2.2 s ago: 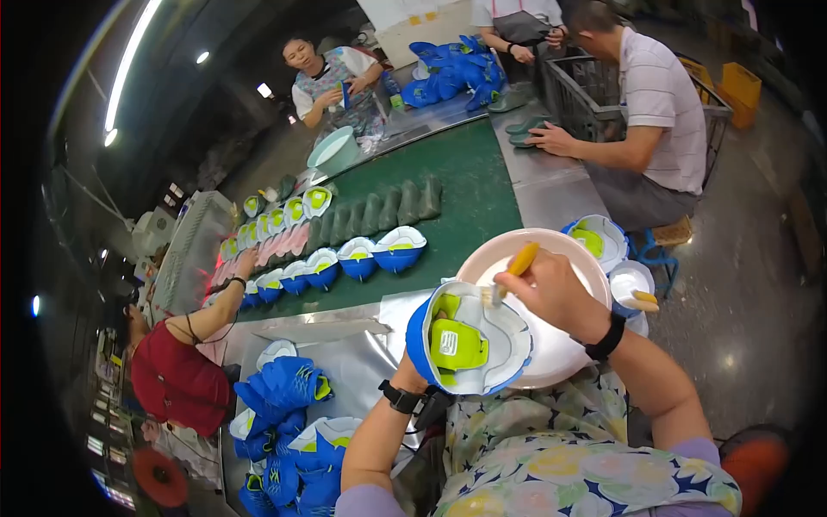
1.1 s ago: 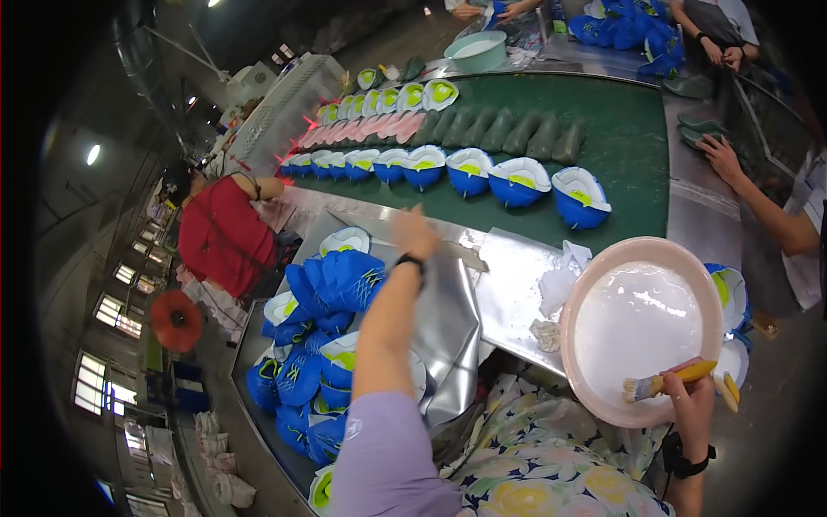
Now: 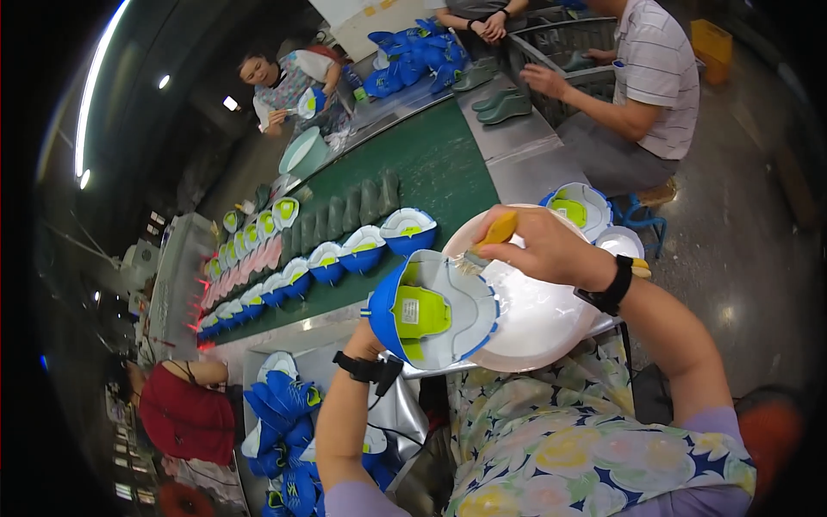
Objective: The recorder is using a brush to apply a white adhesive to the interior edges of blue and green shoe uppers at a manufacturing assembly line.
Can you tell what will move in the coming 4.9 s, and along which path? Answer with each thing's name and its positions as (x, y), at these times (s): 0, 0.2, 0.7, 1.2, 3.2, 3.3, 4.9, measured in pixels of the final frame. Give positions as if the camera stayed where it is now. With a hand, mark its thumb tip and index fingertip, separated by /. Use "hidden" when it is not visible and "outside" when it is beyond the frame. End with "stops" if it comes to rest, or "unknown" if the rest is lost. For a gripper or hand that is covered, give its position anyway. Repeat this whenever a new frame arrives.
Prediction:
yellow-handled glue brush: (488, 242) (516, 238) (508, 277) (516, 281) (569, 284) (568, 284) (573, 263)
blue and green shoe upper: (432, 310) (442, 293) (439, 285) (466, 326) (429, 223) (435, 225) (438, 226)
left hand: (418, 299)/(424, 273) (412, 280)/(418, 256) (412, 296)/(394, 274) (439, 305)/(465, 307) (425, 246)/(421, 236) (429, 251)/(421, 241) (388, 364)/(406, 346)
right hand: (489, 249)/(494, 241) (505, 247)/(519, 237) (500, 273)/(507, 276) (511, 294)/(508, 278) (565, 280)/(570, 276) (564, 282)/(568, 279) (568, 265)/(575, 266)

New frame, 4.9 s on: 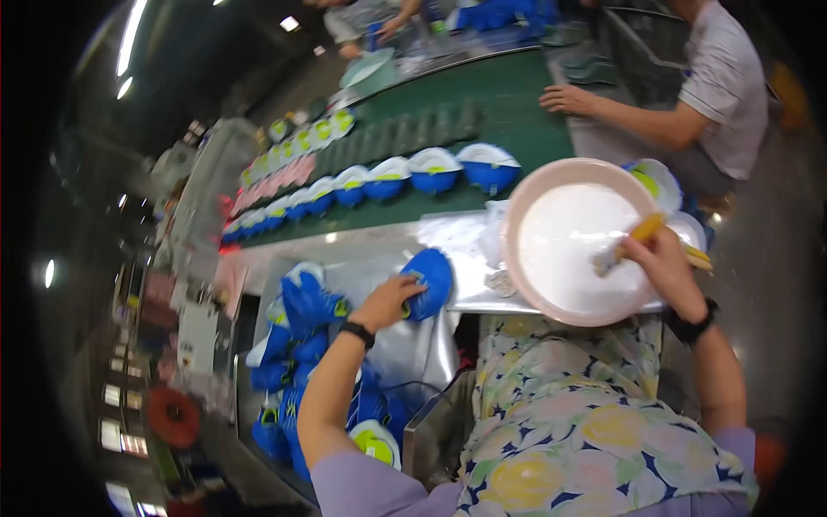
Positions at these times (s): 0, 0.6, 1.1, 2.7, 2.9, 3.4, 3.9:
yellow-handled glue brush: (628, 243) (616, 212) (618, 186) (604, 216) (626, 216) (616, 209) (633, 218)
blue and green shoe upper: (425, 283) (451, 247) (521, 224) (553, 269) (552, 260) (555, 262) (478, 200)
left hand: (401, 302)/(425, 286) (408, 222)/(426, 208) (474, 205)/(485, 184) (513, 242)/(541, 244) (507, 233)/(531, 228) (520, 234)/(530, 220) (457, 215)/(458, 204)
right hand: (623, 243)/(629, 246) (610, 225)/(613, 211) (612, 188)/(622, 184) (597, 226)/(598, 218) (617, 230)/(619, 221) (608, 226)/(616, 213) (630, 216)/(631, 213)

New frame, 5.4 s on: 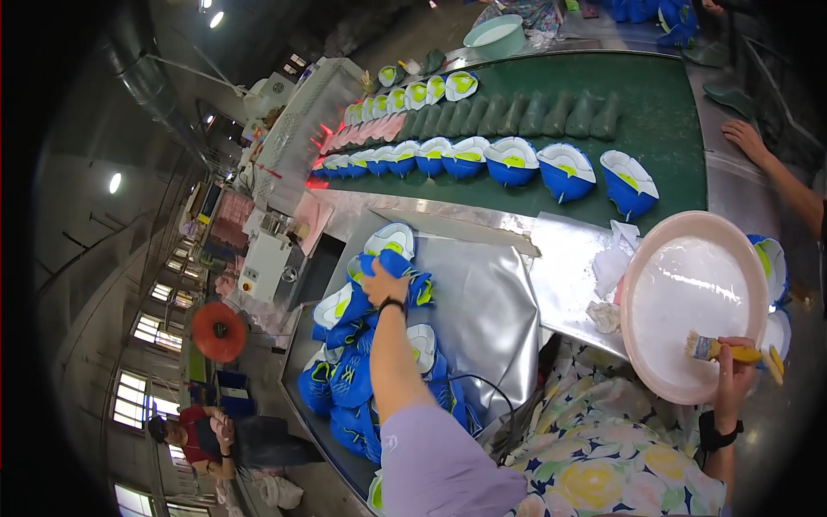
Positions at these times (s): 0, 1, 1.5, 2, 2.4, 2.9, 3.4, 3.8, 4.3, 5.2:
yellow-handled glue brush: (724, 349) (718, 345) (724, 316) (689, 330) (699, 354) (649, 348) (616, 356) (691, 320) (708, 299) (676, 329)
blue and green shoe upper: hidden hidden hidden hidden hidden (337, 315) (281, 259) (474, 334) (625, 436) (604, 393)
left hand: (409, 279)/(376, 263) (463, 248)/(413, 179) unknown
right hand: (727, 348)/(726, 345) (718, 340)/(721, 340) (726, 316)/(729, 312) (689, 327)/(689, 329) (708, 349)/(707, 346) (645, 346)/(652, 336) (611, 359)/(623, 353) (684, 330)/(692, 319) (691, 312)/(705, 292) (671, 329)/(671, 321)

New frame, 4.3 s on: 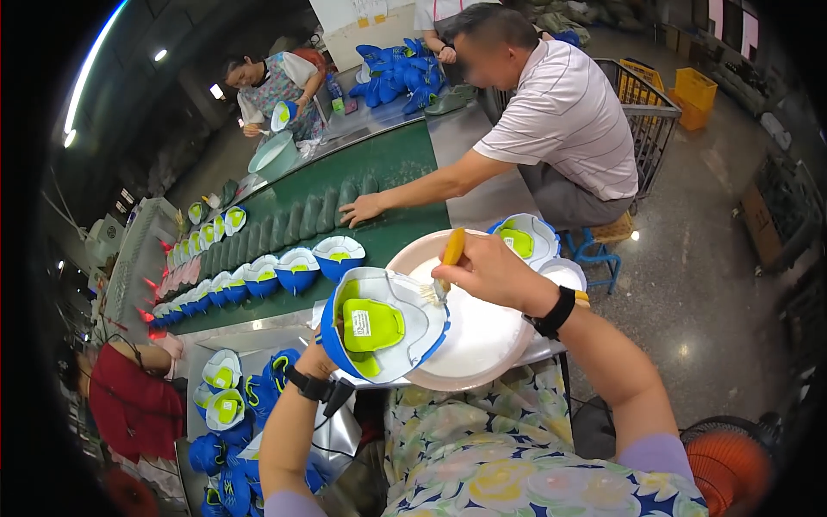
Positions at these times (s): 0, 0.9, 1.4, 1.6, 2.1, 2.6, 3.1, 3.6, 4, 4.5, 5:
yellow-handled glue brush: (447, 264) (443, 295) (405, 306) (427, 287) (413, 312) (435, 277) (480, 303) (493, 294) (441, 328) (426, 264) (450, 279)
blue and green shoe upper: (384, 324) (363, 313) (405, 354) (392, 343) (377, 342) (371, 334) (343, 250) (351, 248) stops
blue and green shoe upper: (262, 394) (262, 394) (262, 394) (262, 394) (262, 394) (262, 394) (262, 394) (262, 394) (281, 344) (379, 328) (381, 303)
left hand: (359, 307)/(375, 286) (343, 308)/(330, 284) (387, 331)/(412, 327) (363, 316)/(387, 306) (351, 317)/(363, 301) (355, 318)/(363, 299) (349, 272)/(341, 256) (283, 350)/(280, 327) (277, 345)/(270, 331) (373, 322)/(375, 292) (363, 308)/(354, 280)
right hand: (436, 276)/(445, 262) (434, 294)/(439, 293) (394, 320)/(399, 302) (417, 296)/(422, 287) (419, 322)/(414, 312) (424, 281)/(445, 275) (474, 299)/(480, 296) (487, 294)/(493, 292) (438, 345)/(442, 334) (423, 272)/(425, 265) (442, 274)/(456, 277)

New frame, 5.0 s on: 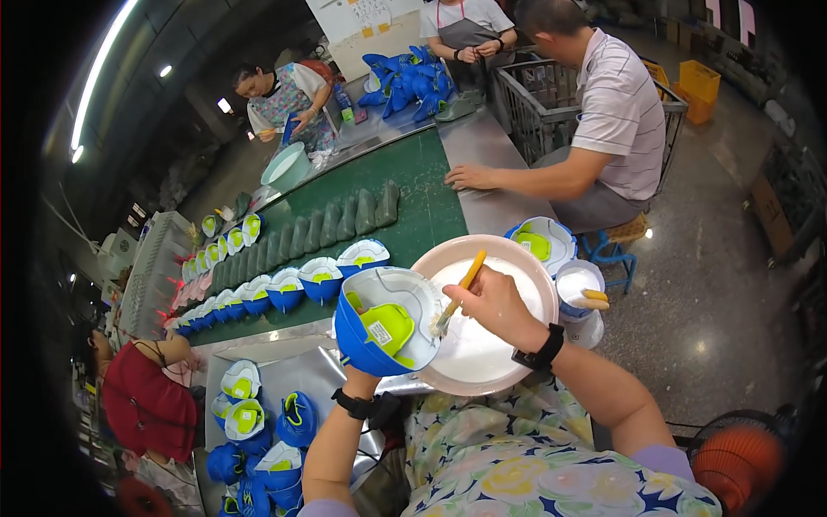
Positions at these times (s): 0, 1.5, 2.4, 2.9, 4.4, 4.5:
yellow-handled glue brush: (459, 293) (474, 302) (473, 288) (507, 307) (469, 270) (470, 267)
blue and green shoe upper: (388, 321) (419, 355) (401, 326) (381, 257) (371, 258) (371, 258)
blue and green shoe upper: (296, 419) (296, 419) (296, 419) (296, 419) (425, 334) (429, 329)
left hand: (372, 324)/(362, 296) (386, 328)/(404, 313) (372, 312)/(380, 295) (375, 273)/(367, 262) (405, 317)/(412, 296) (409, 315)/(416, 292)
right hand: (450, 289)/(466, 291) (468, 310)/(474, 304) (465, 293)/(478, 285) (502, 308)/(505, 305) (468, 277)/(469, 268) (469, 277)/(471, 267)

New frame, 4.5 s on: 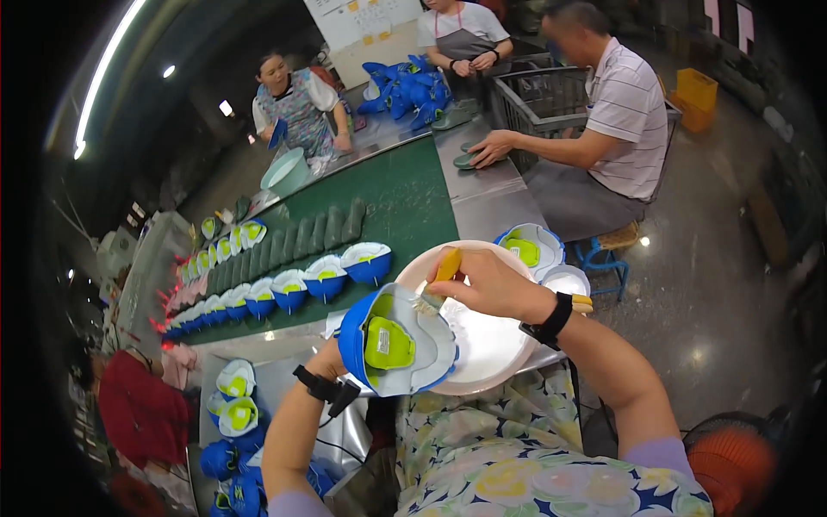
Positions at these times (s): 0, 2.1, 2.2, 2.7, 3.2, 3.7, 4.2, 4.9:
yellow-handled glue brush: (441, 278) (448, 290) (432, 307) (447, 285) (491, 315) (509, 328) (516, 333) (515, 325)
blue and green shoe upper: (397, 340) (402, 352) (400, 350) (386, 336) (339, 272) (382, 250) (375, 255) (375, 255)
left hand: (382, 324)/(391, 301) (384, 327)/(394, 314) (368, 323)/(382, 310) (366, 316)/(383, 305) (345, 289)/(347, 285) (384, 285)/(376, 279) (335, 284)/(340, 287) (241, 398)/(218, 395)
right hand: (438, 287)/(442, 277) (441, 302)/(448, 295) (433, 315)/(433, 304) (435, 290)/(454, 281) (484, 314)/(490, 314) (505, 327)/(510, 327) (514, 331)/(519, 327) (511, 322)/(515, 322)

